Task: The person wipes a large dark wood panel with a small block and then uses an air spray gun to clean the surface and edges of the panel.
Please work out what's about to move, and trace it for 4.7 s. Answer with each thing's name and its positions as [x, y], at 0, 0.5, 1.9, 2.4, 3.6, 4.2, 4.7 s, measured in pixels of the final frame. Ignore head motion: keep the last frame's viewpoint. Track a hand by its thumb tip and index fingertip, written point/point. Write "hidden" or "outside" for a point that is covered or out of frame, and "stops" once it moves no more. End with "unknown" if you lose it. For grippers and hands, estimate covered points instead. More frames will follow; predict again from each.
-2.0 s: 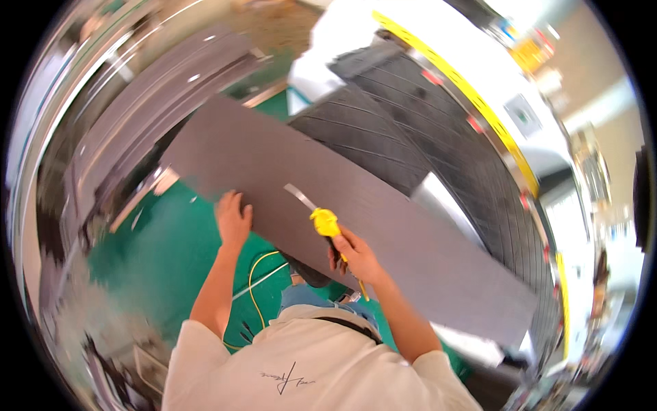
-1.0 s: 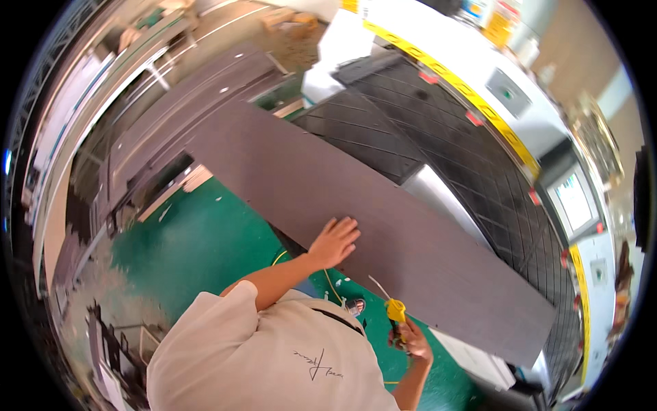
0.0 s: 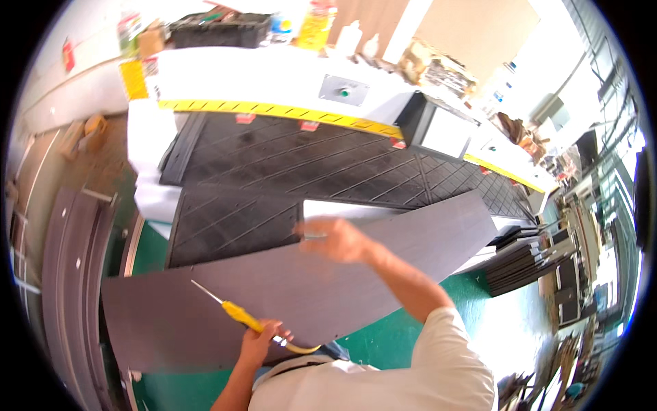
yellow air spray gun with hose: [238, 313] [208, 331] [144, 379] [128, 367] [121, 327] [119, 341] [121, 334]
small dark block: hidden [387, 67] [393, 74] [214, 174] [122, 262] [115, 269] [114, 264]
left hand: [272, 323]/[278, 322] [237, 333]/[240, 332] [174, 378]/[171, 372] [152, 373]/[148, 367] [121, 332]/[121, 340] [123, 346]/[118, 339] [124, 340]/[120, 337]
right hand: [311, 245]/[304, 231] [375, 86]/[377, 70] [389, 78]/[391, 73] [212, 148]/[209, 140] [120, 261]/[124, 266] [111, 268]/[117, 268] [110, 263]/[115, 262]

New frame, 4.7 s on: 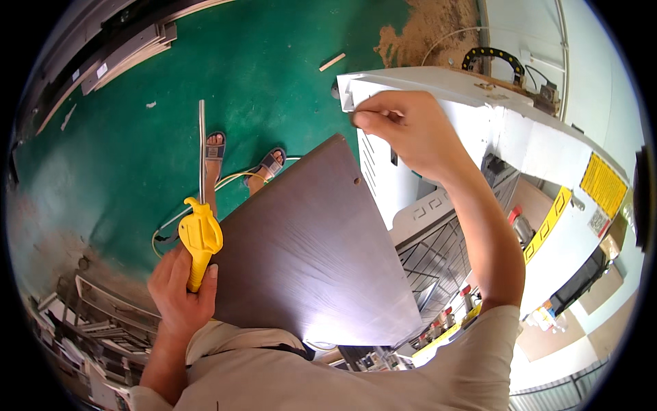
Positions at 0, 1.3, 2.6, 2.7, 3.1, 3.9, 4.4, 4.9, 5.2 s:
yellow air spray gun with hose: [200, 234] [197, 234] [199, 232] [197, 233] [195, 228] [167, 180] [237, 292] [333, 396] [353, 351]
small dark block: [355, 119] [348, 136] [345, 135] [340, 136] [363, 134] [360, 343] [497, 347] hidden hidden
left hand: [211, 267]/[192, 240] [207, 267]/[192, 240] [206, 267]/[191, 239] [206, 268]/[190, 239] [205, 262]/[188, 236] [180, 222]/[156, 191] [251, 303]/[227, 284] [354, 391]/[333, 373] [357, 361]/[346, 346]
right hand: [359, 119]/[359, 120] [351, 139]/[353, 139] [352, 135]/[353, 135] [344, 145]/[346, 141] [352, 131]/[362, 131] [358, 344]/[363, 342] [498, 345]/[498, 347] [471, 322]/[488, 318] [338, 361]/[341, 336]

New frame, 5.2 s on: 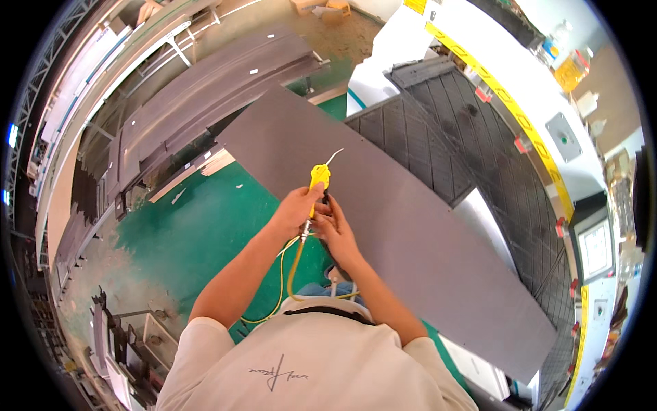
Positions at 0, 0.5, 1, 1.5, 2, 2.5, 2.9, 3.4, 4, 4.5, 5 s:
long dark wood panel: [385, 224] [385, 224] [462, 279] [501, 300] [530, 274] [520, 271] [474, 284] [386, 276] [334, 256] [339, 236] [356, 218]
yellow air spray gun with hose: [319, 179] [401, 279] [501, 410] [480, 354] [553, 279] [549, 290] [546, 276] [474, 257] [385, 197] [447, 209] [449, 172]
left hand: [322, 184]/[326, 198] [369, 267]/[366, 254] [408, 300]/[436, 291] [451, 307]/[473, 295] [488, 268]/[483, 262] [461, 212]/[456, 222] [362, 227]/[366, 233] [289, 277]/[304, 276] [235, 273]/[250, 271] [235, 271]/[248, 269] [258, 298]/[269, 293]
right hand: [319, 217]/[326, 200] [392, 294]/[382, 284] [496, 409]/outside [478, 358]/[492, 346] [551, 282]/[560, 278] [550, 288]/[560, 286] [542, 287]/[548, 284] [467, 267]/[473, 271] [381, 208]/[390, 211] [441, 217]/[455, 209] [444, 182]/[455, 167]

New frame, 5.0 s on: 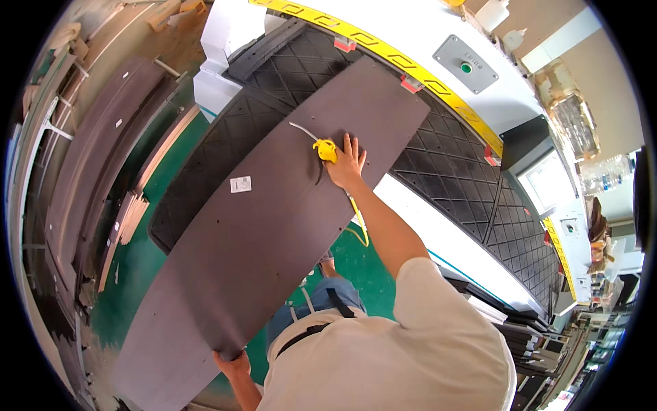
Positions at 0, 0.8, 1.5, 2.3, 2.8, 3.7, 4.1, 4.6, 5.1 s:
long dark wood panel: [257, 234] [268, 224] [274, 227] [275, 226] [271, 223] [282, 205] [288, 196] [292, 197] [325, 147]
yellow air spray gun with hose: [326, 150] [335, 129] [337, 129] [341, 128] [336, 126] [457, 114] [430, 143] [423, 331] [366, 341]
left hand: [211, 351]/[219, 341] [210, 392]/[223, 383] [212, 385]/[222, 379] [214, 389]/[221, 385] [299, 262]/[269, 228] unknown
right hand: [324, 163]/[332, 141] [334, 141]/[340, 125] [336, 142]/[340, 125] [339, 141]/[340, 120] [334, 139]/[339, 123] [451, 105]/[439, 99] [414, 142]/[401, 143] [413, 334]/[403, 330] [371, 351]/[356, 346]

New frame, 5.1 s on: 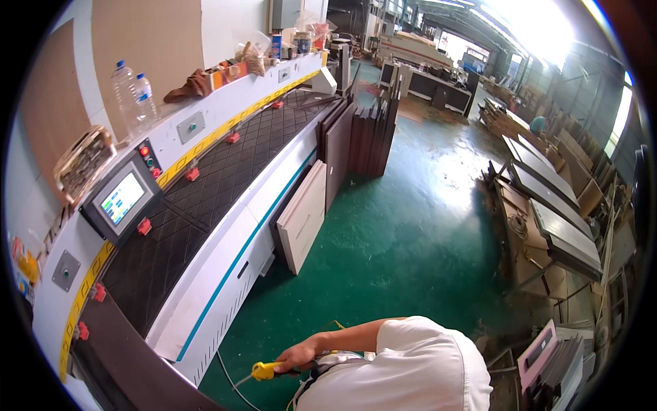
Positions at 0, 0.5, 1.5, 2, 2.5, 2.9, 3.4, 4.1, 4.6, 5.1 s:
long dark wood panel: [133, 375] [133, 372] outside outside outside outside outside hidden hidden outside
yellow air spray gun with hose: [265, 370] [299, 361] [291, 387] [284, 373] [290, 392] [287, 384] [293, 377] [298, 374] [301, 377] [297, 358]
right hand: [272, 368]/[279, 374] [308, 359]/[313, 366] [300, 374]/[295, 396] [297, 373]/[298, 380] [319, 394]/[302, 395] [302, 388]/[297, 387] [308, 384]/[302, 381] [312, 381]/[310, 380] [315, 384]/[311, 384] [310, 369]/[297, 360]

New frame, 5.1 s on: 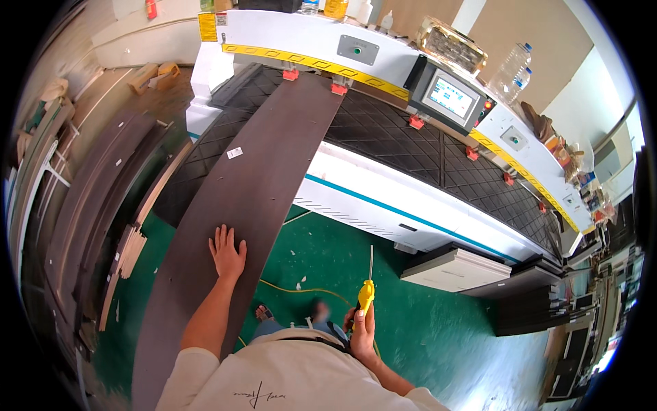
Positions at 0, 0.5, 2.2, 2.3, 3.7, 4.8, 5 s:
long dark wood panel: [228, 218] [211, 262] [218, 222] [217, 221] [246, 245] [227, 282] [237, 295]
yellow air spray gun with hose: [366, 296] [335, 300] [375, 146] [376, 144] [364, 136] [340, 236] [381, 272]
left hand: [242, 242]/[230, 229] [216, 307]/[199, 299] [144, 355]/[153, 359] [142, 351]/[150, 355] [114, 299]/[123, 309] [148, 289]/[157, 292] [168, 294]/[174, 296]
right hand: [359, 309]/[361, 295] [345, 311]/[334, 303] [371, 150]/[370, 157] [372, 148]/[371, 155] [352, 143]/[353, 149] [331, 244]/[343, 251] [371, 283]/[380, 288]

